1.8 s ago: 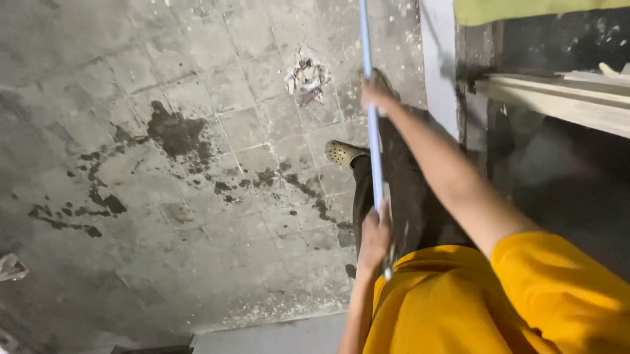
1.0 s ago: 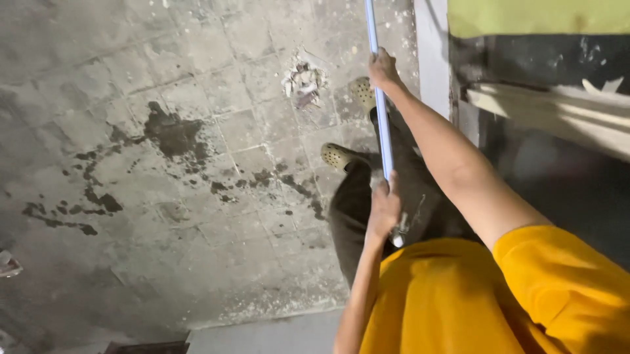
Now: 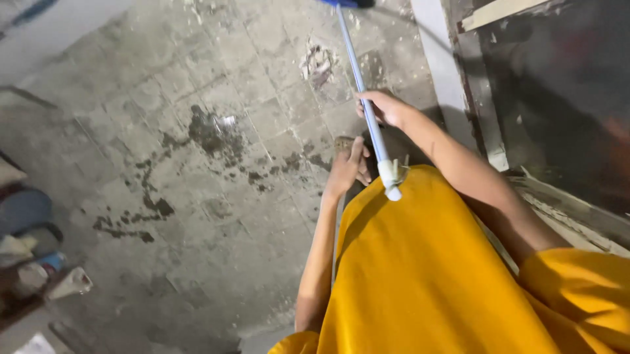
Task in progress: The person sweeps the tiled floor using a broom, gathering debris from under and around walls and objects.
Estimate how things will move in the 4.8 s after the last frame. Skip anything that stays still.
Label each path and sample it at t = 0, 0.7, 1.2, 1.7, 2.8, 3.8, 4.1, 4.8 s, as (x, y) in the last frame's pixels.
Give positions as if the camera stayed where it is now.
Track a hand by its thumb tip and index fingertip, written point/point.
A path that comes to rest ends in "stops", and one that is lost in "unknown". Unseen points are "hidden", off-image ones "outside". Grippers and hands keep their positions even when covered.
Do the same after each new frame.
blue broom with long handle: (357, 79) outside outside outside outside outside outside outside
left hand: (359, 142)/(365, 160) (365, 57)/(373, 16) (343, 44)/(352, 39) (311, 14)/(324, 10) outside outside outside outside
right hand: (356, 95)/(359, 102) (384, 65)/(391, 43) (366, 39)/(356, 70) (277, 121)/(261, 126) outside outside outside outside

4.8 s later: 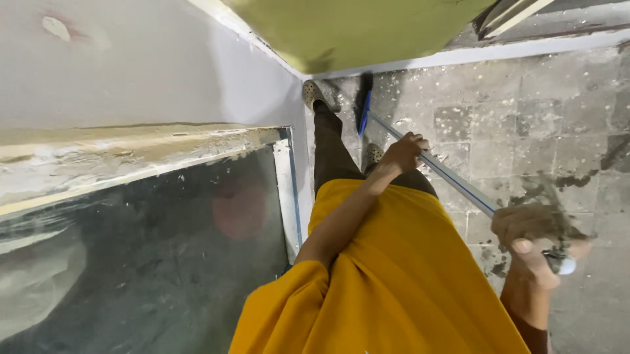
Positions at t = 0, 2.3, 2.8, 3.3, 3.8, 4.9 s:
blue broom with long handle: (413, 148) (424, 162) (428, 160) (427, 161) (394, 128) (398, 122)
left hand: (424, 154)/(424, 149) (442, 165)/(446, 158) (433, 169)/(441, 164) (434, 170)/(445, 163) (405, 124)/(400, 128) (354, 134)/(347, 118)
right hand: (488, 236)/(497, 248) (560, 279)/(559, 294) unknown

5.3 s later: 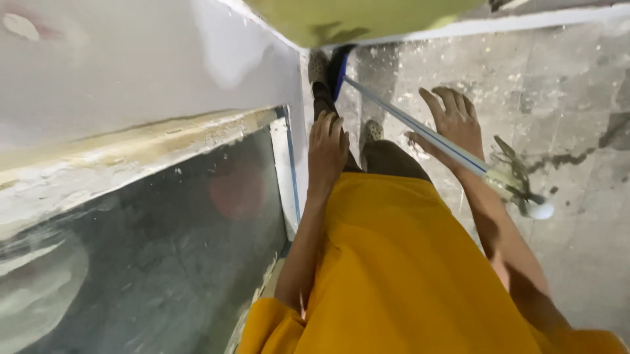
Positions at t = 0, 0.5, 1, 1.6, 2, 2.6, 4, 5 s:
blue broom with long handle: (404, 118) (404, 121) (401, 119) (399, 119) (399, 122) (396, 122) (393, 132) (398, 182)
left hand: (345, 133)/(340, 119) (357, 136)/(352, 114) (358, 141)/(351, 123) (354, 135)/(349, 119) (357, 143)/(353, 128) (355, 162)/(350, 147) (354, 162)/(352, 149) (379, 162)/(385, 141)
right hand: (408, 134)/(423, 91) (398, 128)/(416, 89) (402, 126)/(412, 101) (405, 127)/(409, 123) (406, 127)/(410, 123) (402, 135)/(404, 130) (399, 133)/(399, 131) (426, 215)/(426, 211)

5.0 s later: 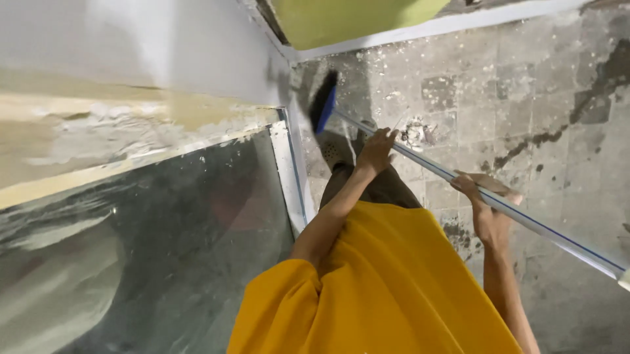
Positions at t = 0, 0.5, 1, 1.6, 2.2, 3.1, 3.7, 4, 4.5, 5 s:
blue broom with long handle: (418, 160) (399, 157) (379, 140) (389, 156) (428, 168) (423, 162) (431, 157) (399, 138) (450, 179) (485, 219)
left hand: (390, 151)/(393, 129) (362, 136)/(365, 130) (362, 140)/(359, 121) (381, 149)/(379, 139) (412, 164)/(416, 157) (416, 159)/(417, 155) (412, 153)/(421, 142) (388, 133)/(386, 125) (433, 174)/(435, 164) (454, 207)/(458, 204)
right hand: (465, 176)/(461, 174) (519, 243)/(503, 237) (456, 210)/(444, 206) (473, 226)/(465, 241) (542, 260)/(549, 270) (496, 245)/(488, 247) (514, 242)/(500, 251) (463, 197)/(451, 210) (524, 247)/(512, 264) (556, 317)/(546, 312)

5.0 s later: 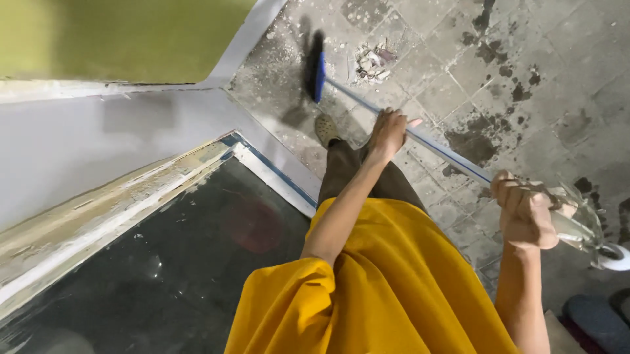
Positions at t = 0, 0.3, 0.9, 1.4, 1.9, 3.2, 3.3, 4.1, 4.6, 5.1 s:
blue broom with long handle: (408, 131) (355, 141) (383, 124) (439, 123) (331, 89) (348, 107) (336, 98) (408, 139) (350, 113) (386, 138)
left hand: (400, 130)/(403, 124) (363, 132)/(363, 129) (400, 116)/(394, 118) (435, 116)/(435, 118) (332, 97)/(329, 90) (344, 110)/(343, 85) (339, 104)/(333, 82) (406, 137)/(409, 131) (343, 113)/(343, 87) (385, 141)/(392, 116)
right hand: (490, 202)/(484, 201) (433, 189)/(430, 181) (448, 177)/(456, 196) (582, 184)/(561, 188) (430, 131)/(426, 141) (428, 179)/(420, 194) (398, 158)/(391, 172) (482, 232)/(477, 236) (408, 178)/(400, 185) (437, 220)/(431, 236)

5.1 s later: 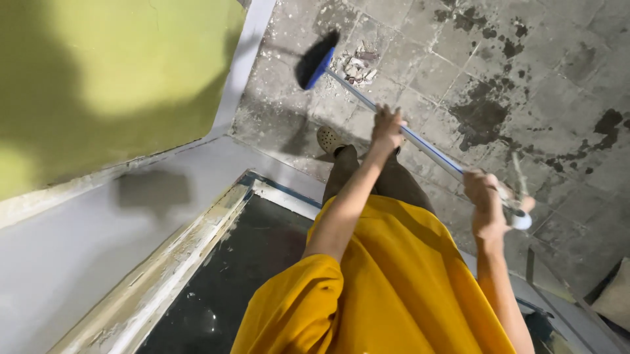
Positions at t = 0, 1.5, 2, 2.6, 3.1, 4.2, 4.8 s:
blue broom with long handle: (402, 128) (363, 99) (453, 40) (426, 104) (430, 38) (461, 15) outside
left hand: (399, 132)/(398, 106) (378, 97)/(374, 82) (449, 35)/(446, 38) (424, 85)/(421, 88) (422, 24)/(416, 26) (433, 4)/(431, 10) outside
right hand: (484, 189)/(483, 206) (473, 90)/(492, 113) outside (586, 33)/(590, 48) outside outside outside

